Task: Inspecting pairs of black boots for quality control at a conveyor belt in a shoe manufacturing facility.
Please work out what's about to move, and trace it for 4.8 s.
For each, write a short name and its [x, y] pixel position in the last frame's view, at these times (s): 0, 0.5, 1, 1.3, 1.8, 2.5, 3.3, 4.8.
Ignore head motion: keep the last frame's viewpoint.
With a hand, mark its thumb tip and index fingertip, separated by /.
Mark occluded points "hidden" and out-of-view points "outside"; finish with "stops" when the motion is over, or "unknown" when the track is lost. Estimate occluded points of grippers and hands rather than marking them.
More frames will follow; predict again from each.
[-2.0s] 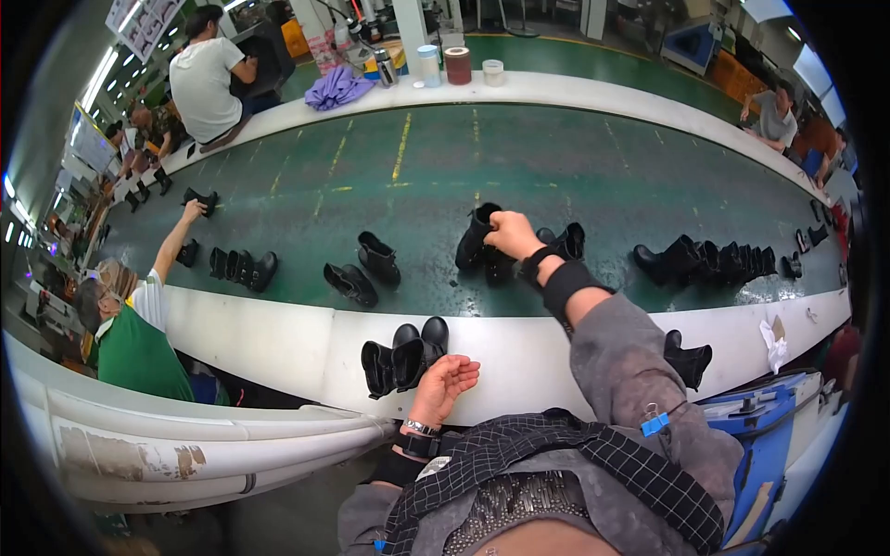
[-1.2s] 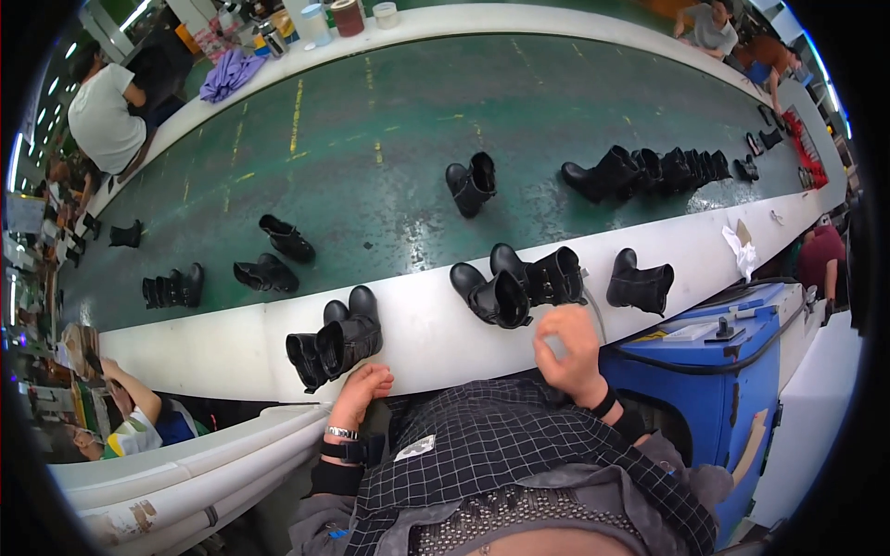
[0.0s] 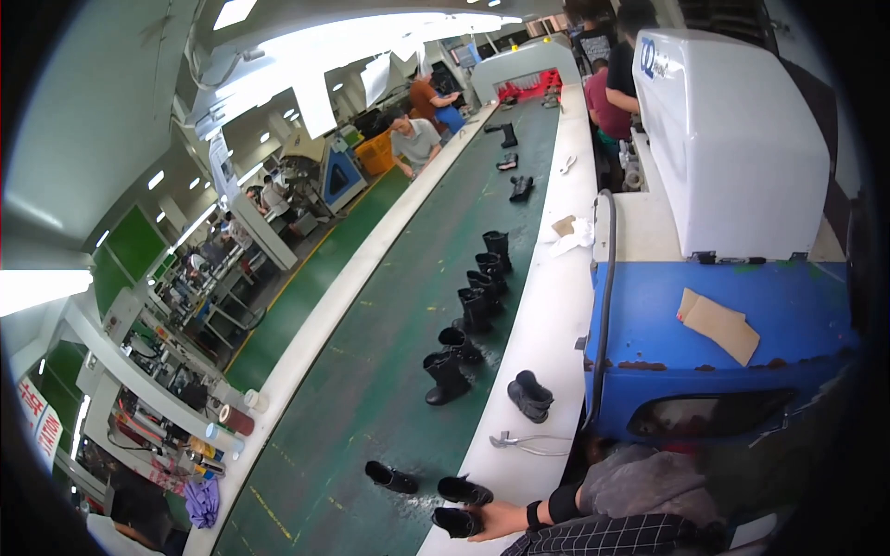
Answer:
right hand: [470, 537]/[468, 517] [468, 536]/[463, 522] [477, 540]/[470, 522] [478, 542]/[465, 517] [481, 542]/[464, 519] [488, 548]/[476, 533] [484, 540]/[473, 519] [456, 535]/[455, 530]

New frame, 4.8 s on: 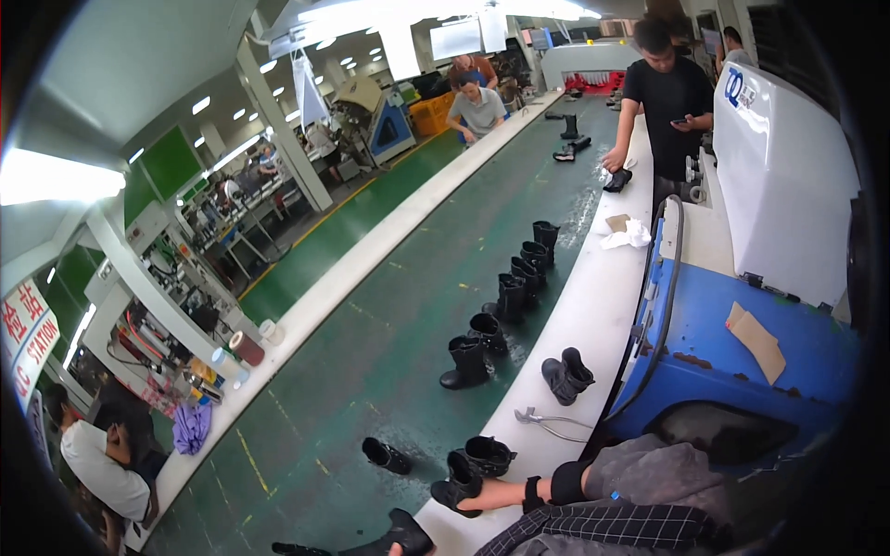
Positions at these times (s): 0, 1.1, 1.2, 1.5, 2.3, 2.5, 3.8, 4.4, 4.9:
black buckled boot: [458, 485] [412, 481] [413, 480] [417, 475] [411, 489] [408, 498] [397, 457] [384, 453] [383, 453]
black buckled boot: [396, 537] [363, 538] [363, 538] [363, 537] [392, 530] [390, 533] [344, 502] [347, 490] [340, 492]
left hand: [398, 546]/[403, 538] [374, 551]/[366, 526] [375, 550]/[367, 526] [378, 552]/[367, 526] [373, 534]/[373, 535] [369, 535]/[364, 532] [356, 534]/[354, 514] [357, 519]/[364, 499] [351, 521]/[353, 498]
right hand: [460, 505]/[459, 500] [432, 485]/[406, 496] [434, 485]/[407, 495] [439, 486]/[411, 495] [432, 509]/[394, 476] [442, 500]/[398, 479] [424, 444]/[407, 459] [421, 450]/[404, 461] [421, 455]/[407, 463]

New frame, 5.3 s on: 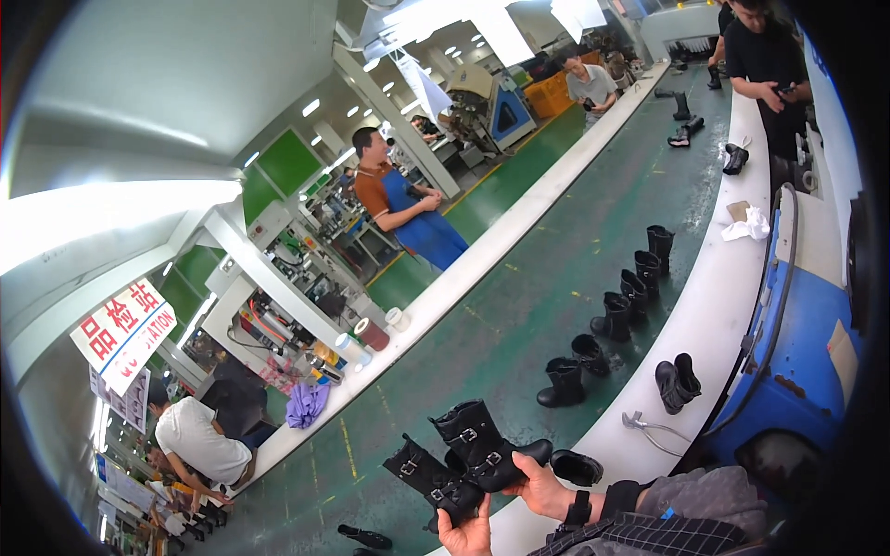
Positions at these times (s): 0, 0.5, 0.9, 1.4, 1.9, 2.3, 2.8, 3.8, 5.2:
black buckled boot: [483, 448] [481, 450] [475, 454] [476, 450] [516, 420] [502, 433] [452, 257] [489, 280] [496, 294]
black buckled boot: [434, 482] [431, 486] [431, 491] [439, 486] [443, 484] [445, 485] [451, 483] [452, 481] [435, 505]
left hand: [438, 511]/[444, 490] [437, 511]/[442, 491] [436, 520]/[441, 501] [444, 515]/[451, 494] [445, 513]/[455, 492] [447, 515]/[457, 494] [449, 510]/[458, 493] [450, 510]/[458, 493] [439, 532]/[465, 504]
right hand: [518, 454]/[503, 459] [513, 456]/[497, 461] [509, 462]/[496, 467] [516, 448]/[499, 457] [540, 406]/[491, 416] [521, 414]/[481, 426] [493, 260]/[469, 280] [520, 281]/[503, 305] [495, 272]/[482, 293]

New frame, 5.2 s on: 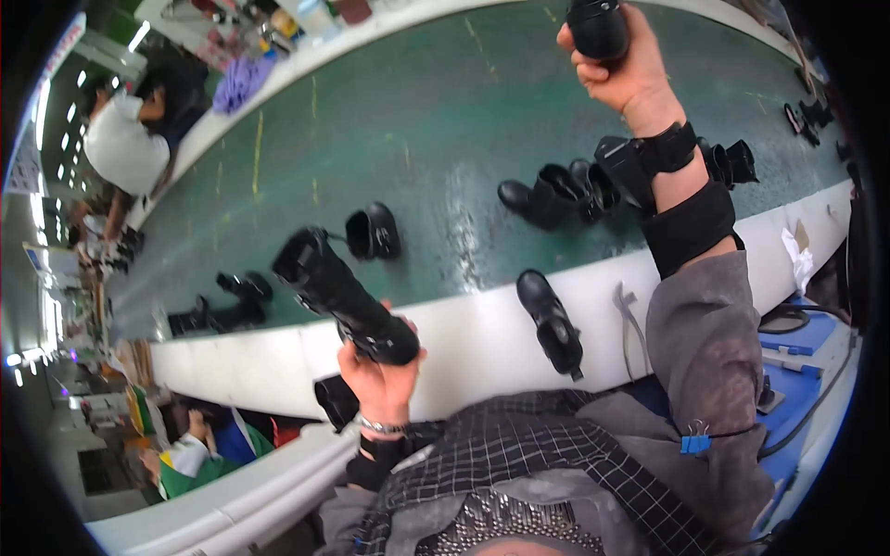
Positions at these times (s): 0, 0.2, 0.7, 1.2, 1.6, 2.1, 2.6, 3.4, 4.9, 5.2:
black buckled boot: [598, 25] [637, 53] [396, 338] [390, 285] [388, 247] [412, 241] [415, 241] [421, 239] [469, 221] [470, 220]
black buckled boot: [345, 297] [322, 315] [347, 340] [332, 311] [309, 285] [336, 276] [340, 274] [343, 271] [351, 214] [356, 215]
left hand: [340, 348]/[386, 305] [329, 345]/[384, 296] [374, 357]/[387, 328] [319, 346]/[347, 335] [308, 344]/[330, 316] [328, 328]/[355, 306] [330, 326]/[358, 304] [334, 322]/[359, 302] [338, 290]/[362, 253] [344, 286]/[364, 249]
right hand: outside/[580, 6] [634, 33]/[570, 37] [426, 304]/[385, 305] [429, 282]/[396, 293] [454, 291]/[420, 281] [464, 283]/[438, 276] [464, 281]/[439, 275] [466, 284]/[442, 278] [499, 270]/[476, 257] [502, 270]/[479, 261]

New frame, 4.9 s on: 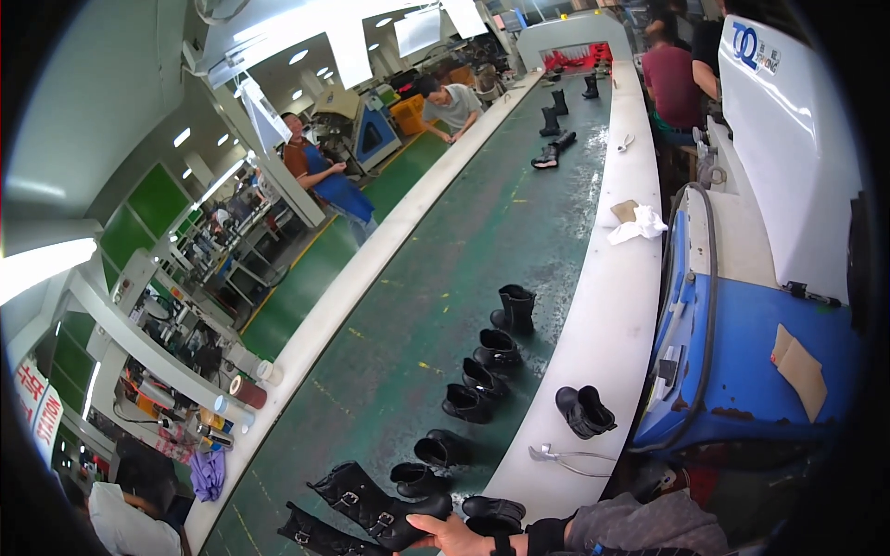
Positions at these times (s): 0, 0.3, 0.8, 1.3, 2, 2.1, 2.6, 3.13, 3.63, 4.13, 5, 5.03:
black buckled boot: [378, 506] [379, 505] [376, 510] [372, 519] [375, 529] [373, 530] outside outside outside outside outside outside
black buckled boot: [327, 535] [331, 535] [332, 541] outside outside outside outside outside outside outside outside outside
left hand: outside/[350, 552] outside/[351, 550] outside/[346, 554] outside outside outside outside outside outside outside outside outside
right hand: [413, 517]/[403, 518] [416, 516]/[406, 519] [412, 520]/[404, 520] [405, 531]/[396, 515] [406, 540]/[396, 541] [405, 542]/[396, 543] outside outside outside outside outside outside

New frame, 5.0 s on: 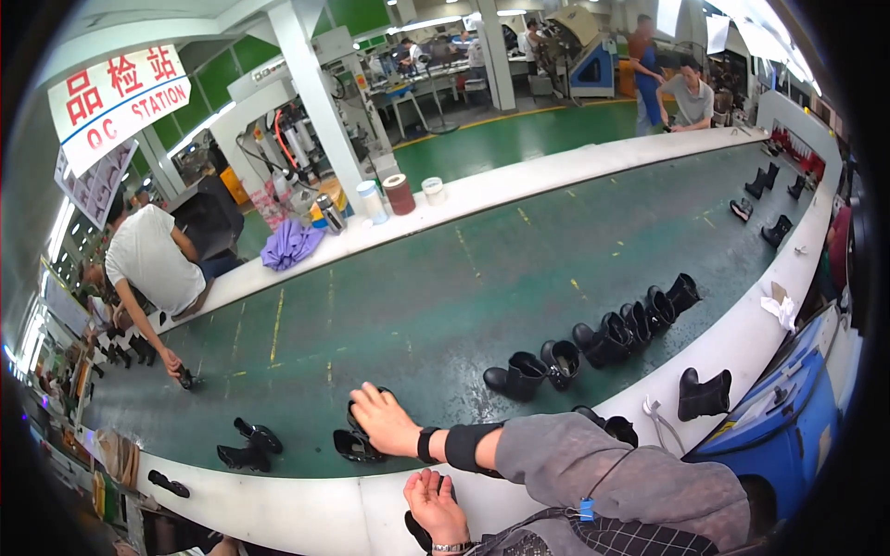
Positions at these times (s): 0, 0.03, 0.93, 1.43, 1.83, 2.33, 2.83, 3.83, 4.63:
black buckled boot: hidden hidden [494, 438] [535, 497] [536, 497] [529, 499] [533, 492] [535, 472] [551, 459]
black buckled boot: [516, 377] [516, 377] [516, 377] [516, 377] [503, 381] [547, 443] [571, 468] [562, 453] [577, 450]
left hand: [414, 484]/[416, 475] [417, 483]/[418, 475] [499, 485]/[466, 453] [536, 524]/[528, 480] [543, 506]/[531, 476] [530, 503]/[529, 484] [514, 485]/[521, 498] [530, 471]/[505, 442] [542, 463]/[522, 450]
right hand: [373, 429]/[361, 413] [380, 422]/[372, 409] [491, 464]/[494, 456] [542, 498]/[541, 485] [518, 382]/[520, 368] [565, 438]/[578, 429] [576, 449]/[573, 459] [556, 453]/[545, 419] [580, 430]/[565, 435]

